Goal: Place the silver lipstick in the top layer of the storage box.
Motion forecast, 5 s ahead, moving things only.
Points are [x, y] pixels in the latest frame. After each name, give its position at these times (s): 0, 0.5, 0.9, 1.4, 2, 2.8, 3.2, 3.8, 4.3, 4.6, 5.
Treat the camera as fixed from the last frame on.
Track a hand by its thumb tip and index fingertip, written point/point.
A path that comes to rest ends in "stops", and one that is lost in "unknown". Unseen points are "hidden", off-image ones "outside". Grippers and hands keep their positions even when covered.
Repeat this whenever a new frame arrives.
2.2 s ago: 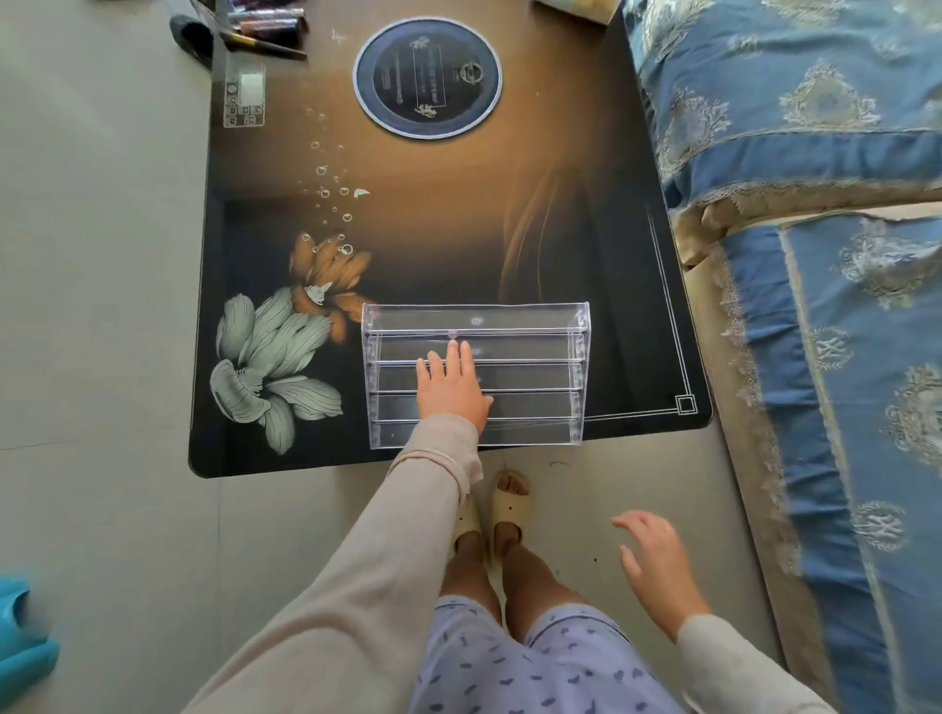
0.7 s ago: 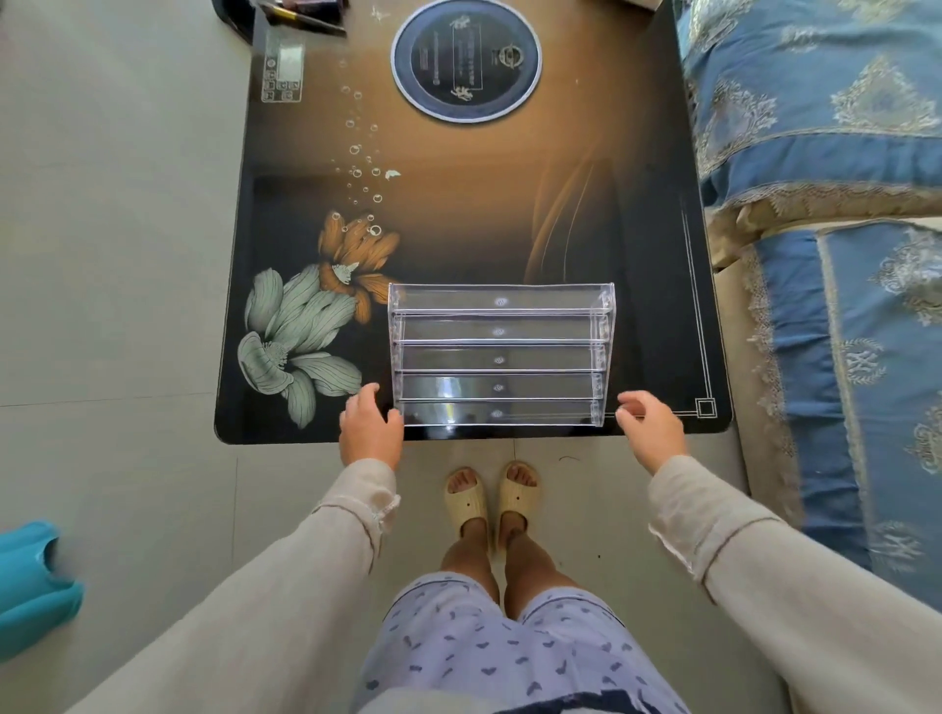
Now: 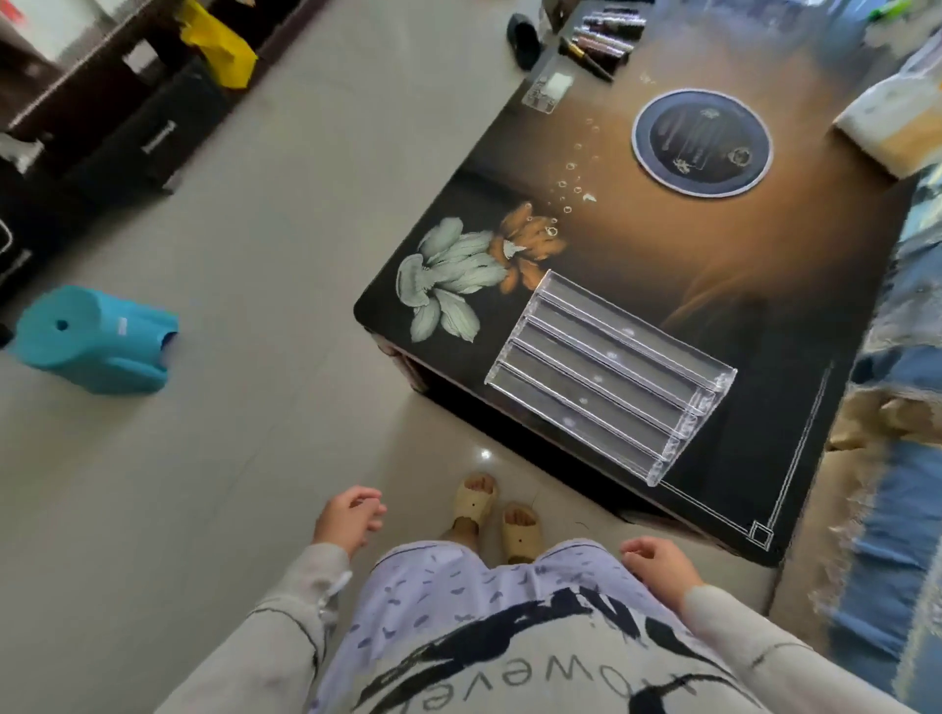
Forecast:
left hand: [372, 506]/[382, 498] [353, 698]/[366, 685] [227, 654]/[237, 644] [118, 450]/[127, 442] [115, 331]/[125, 331] [185, 66]/[198, 76] [229, 56]/[238, 61] outside outside outside outside
right hand: [630, 561]/[621, 555] [481, 478]/[469, 482] [393, 446]/[388, 451] [353, 391]/[350, 395] [286, 220]/[284, 227] [306, 165]/[309, 176] [358, 106]/[356, 105] [435, 9]/[435, 21] [436, 34]/[436, 46] [455, 33]/[457, 28] [537, 7]/[539, 0]

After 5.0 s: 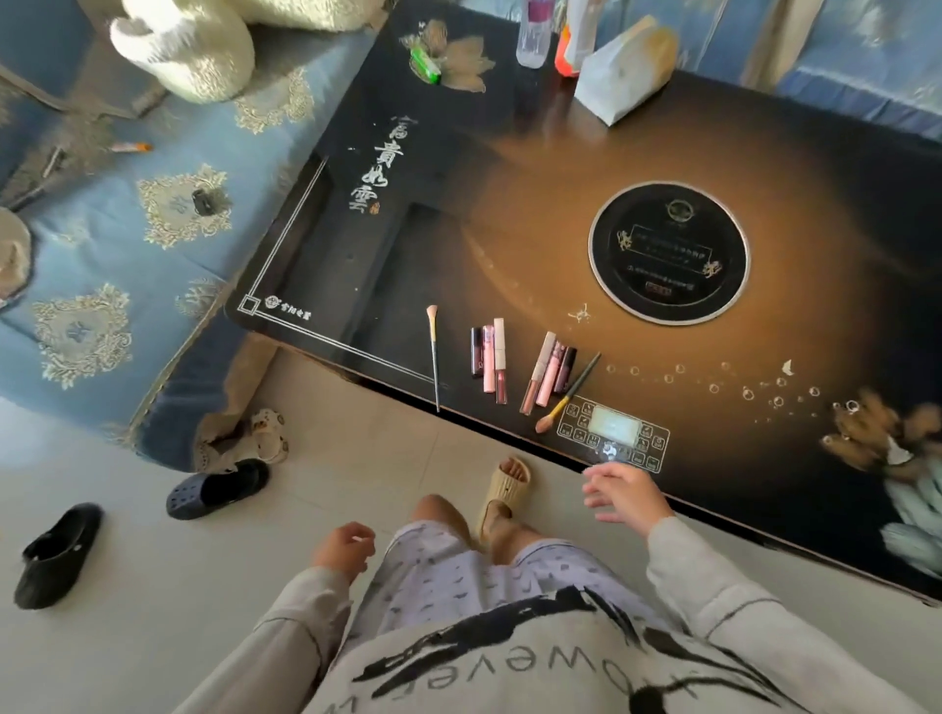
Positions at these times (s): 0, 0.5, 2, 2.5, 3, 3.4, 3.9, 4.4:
silver lipstick tube: [500, 361] [500, 361] [434, 407] [422, 413] [628, 487] [702, 556] [863, 627] outside
silver lipstick tube: [537, 372] [537, 372] [567, 457] [612, 590] outside outside outside outside
left hand: [364, 546]/[377, 538] [447, 401]/[449, 396] [441, 407]/[433, 410] [428, 413]/[418, 419] [643, 489]/[631, 477] [717, 565]/[699, 548] [888, 637]/[861, 619] outside
right hand: [595, 477]/[582, 477] [564, 424]/[564, 416] [556, 457]/[566, 457] [603, 587]/[615, 597] outside outside outside outside

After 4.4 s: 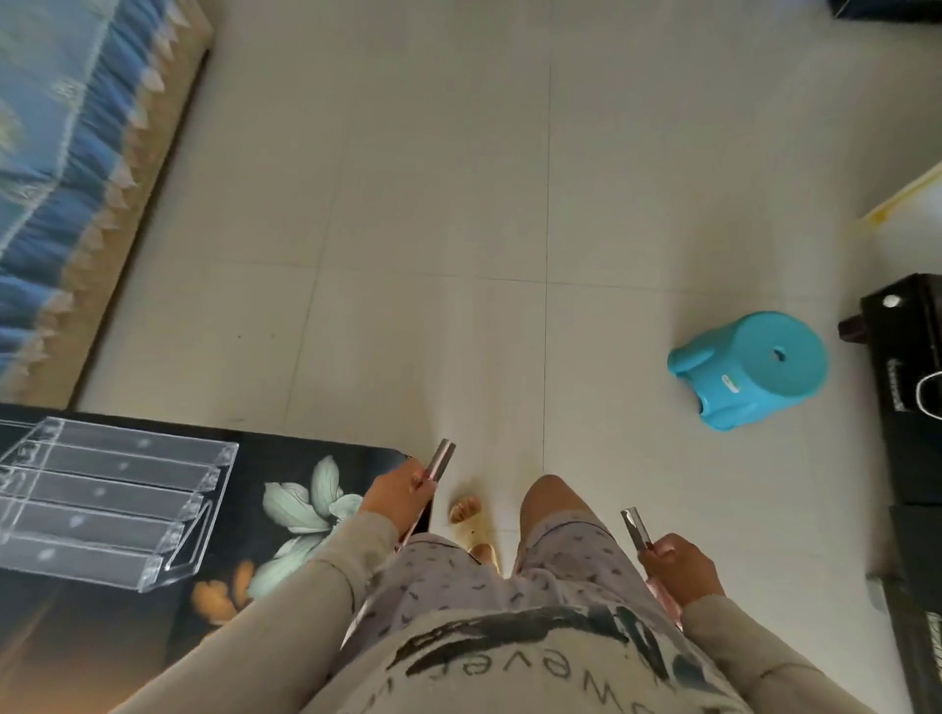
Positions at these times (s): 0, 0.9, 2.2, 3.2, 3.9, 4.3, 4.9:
silver lipstick tube: [427, 480] [388, 403] [255, 318] [199, 389] [31, 513] outside [4, 583]
silver lipstick tube: [648, 548] [505, 239] [142, 148] [25, 291] outside outside outside
left hand: [429, 480]/[424, 494] [387, 408]/[396, 411] [253, 312]/[269, 316] [204, 394]/[195, 385] [33, 509]/[24, 515] outside [18, 559]/[2, 577]
right hand: [642, 554]/[647, 560] [505, 248]/[510, 245] [152, 157]/[148, 146] [41, 294]/[21, 286] outside outside outside

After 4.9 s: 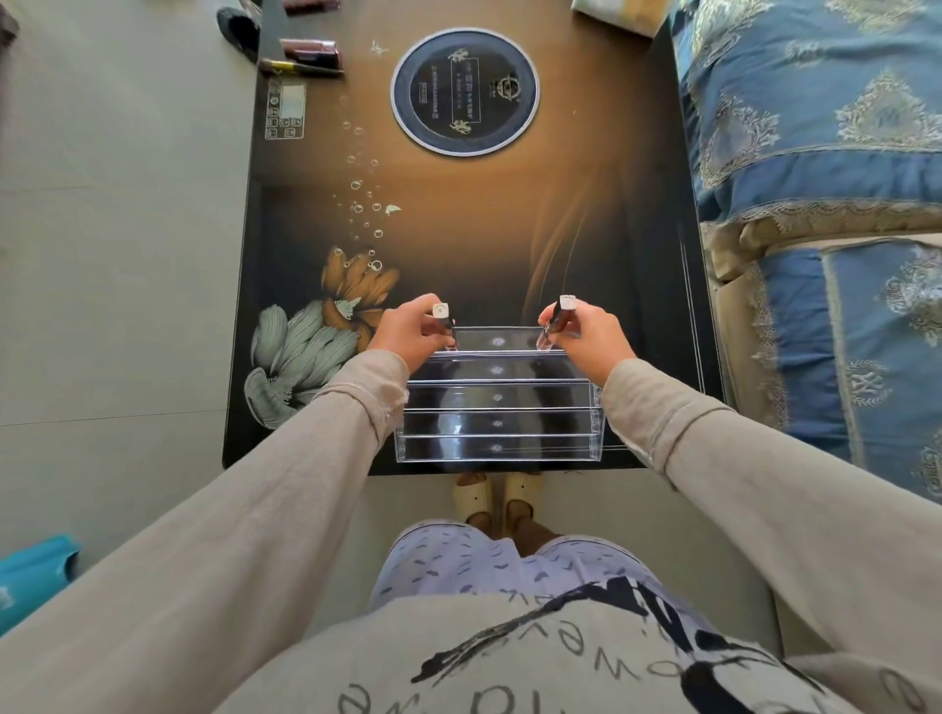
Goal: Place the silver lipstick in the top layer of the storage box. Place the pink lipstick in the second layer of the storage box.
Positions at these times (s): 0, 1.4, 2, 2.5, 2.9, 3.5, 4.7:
left hand: [447, 343]/[447, 328] [406, 461]/[405, 438] [382, 518]/[395, 510] outside/[452, 713] outside outside outside
right hand: [556, 333]/[541, 326] [614, 451]/[606, 444] [611, 526]/[605, 522] [557, 504]/[556, 520] [429, 553]/[425, 565] [320, 603]/[321, 609] [39, 452]/[52, 454]

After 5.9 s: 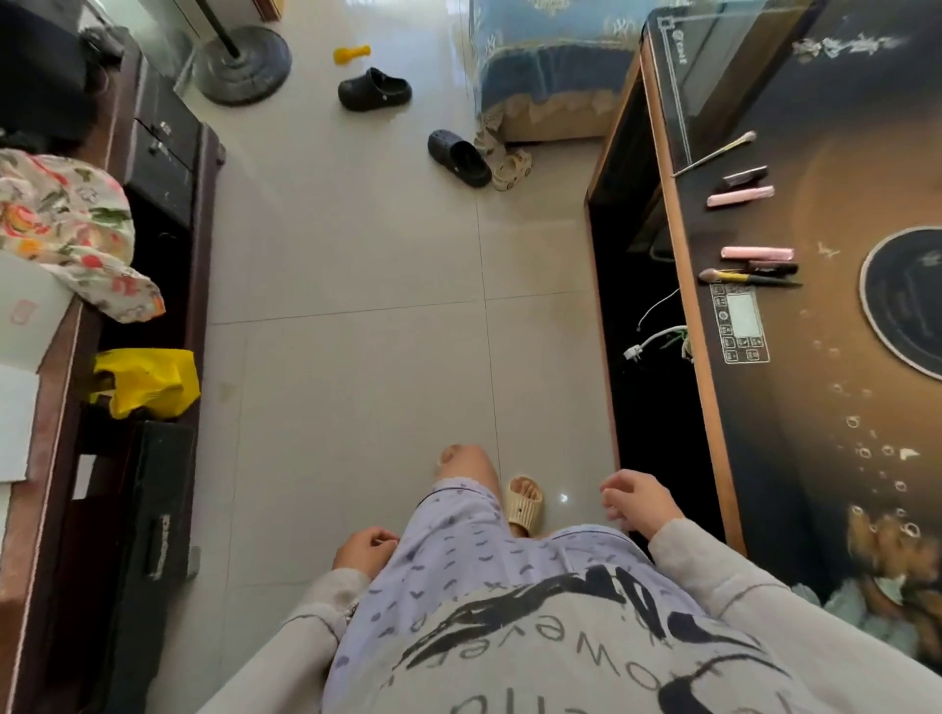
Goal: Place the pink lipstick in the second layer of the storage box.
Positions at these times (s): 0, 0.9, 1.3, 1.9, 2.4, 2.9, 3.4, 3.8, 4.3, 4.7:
pink lipstick tube: [740, 196] [740, 196] [740, 196] [740, 196] [741, 204] [742, 201] [631, 152] [640, 146] [702, 236] [688, 326]
pink lipstick tube: [757, 253] [757, 253] [757, 253] [757, 253] [750, 255] [755, 246] [700, 276] [644, 324] [540, 361] [494, 419]
left hand: [390, 543]/[397, 546] [477, 211]/[488, 215] [509, 204]/[519, 203] [675, 169]/[668, 183] [757, 190]/[745, 190] [753, 189]/[738, 194] [655, 146]/[647, 156] [646, 148]/[637, 147] [714, 226]/[702, 234] [693, 327]/[683, 326]
right hand: [611, 498]/[601, 493] [600, 391]/[591, 397] [672, 323]/[671, 307] [733, 269]/[735, 249] [777, 246]/[769, 262] [773, 231]/[762, 246] [701, 265]/[705, 265] [645, 308]/[641, 313] [550, 345]/[533, 355] [508, 413]/[491, 408]

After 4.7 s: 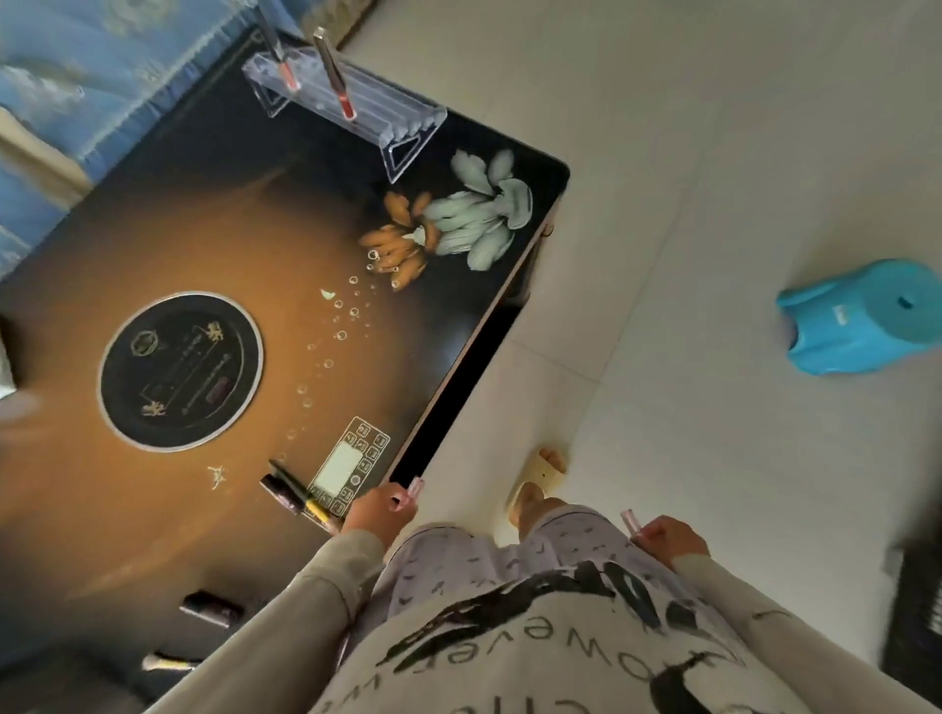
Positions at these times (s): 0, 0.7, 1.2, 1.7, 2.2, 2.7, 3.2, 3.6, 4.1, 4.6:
pink lipstick tube: [406, 498] [520, 347] [577, 195] [581, 147] [588, 117] [515, 24] [458, 30] [483, 18] [454, 55] [451, 59]
pink lipstick tube: [637, 530] [733, 399] [758, 321] [783, 170] [747, 49] outside outside outside outside outside
left hand: [412, 495]/[409, 500] [530, 344]/[518, 350] [585, 187]/[572, 202] [586, 136]/[577, 152] [594, 106]/[600, 122] [517, 0]/[524, 25] [460, 14]/[468, 26] [482, 18]/outside [457, 45]/[457, 30] [449, 45]/[451, 37]
right hand: [631, 529]/[638, 543] [725, 383]/[730, 386] [758, 307]/[754, 324] [777, 152]/[777, 165] [737, 38]/[739, 47] outside outside outside outside outside

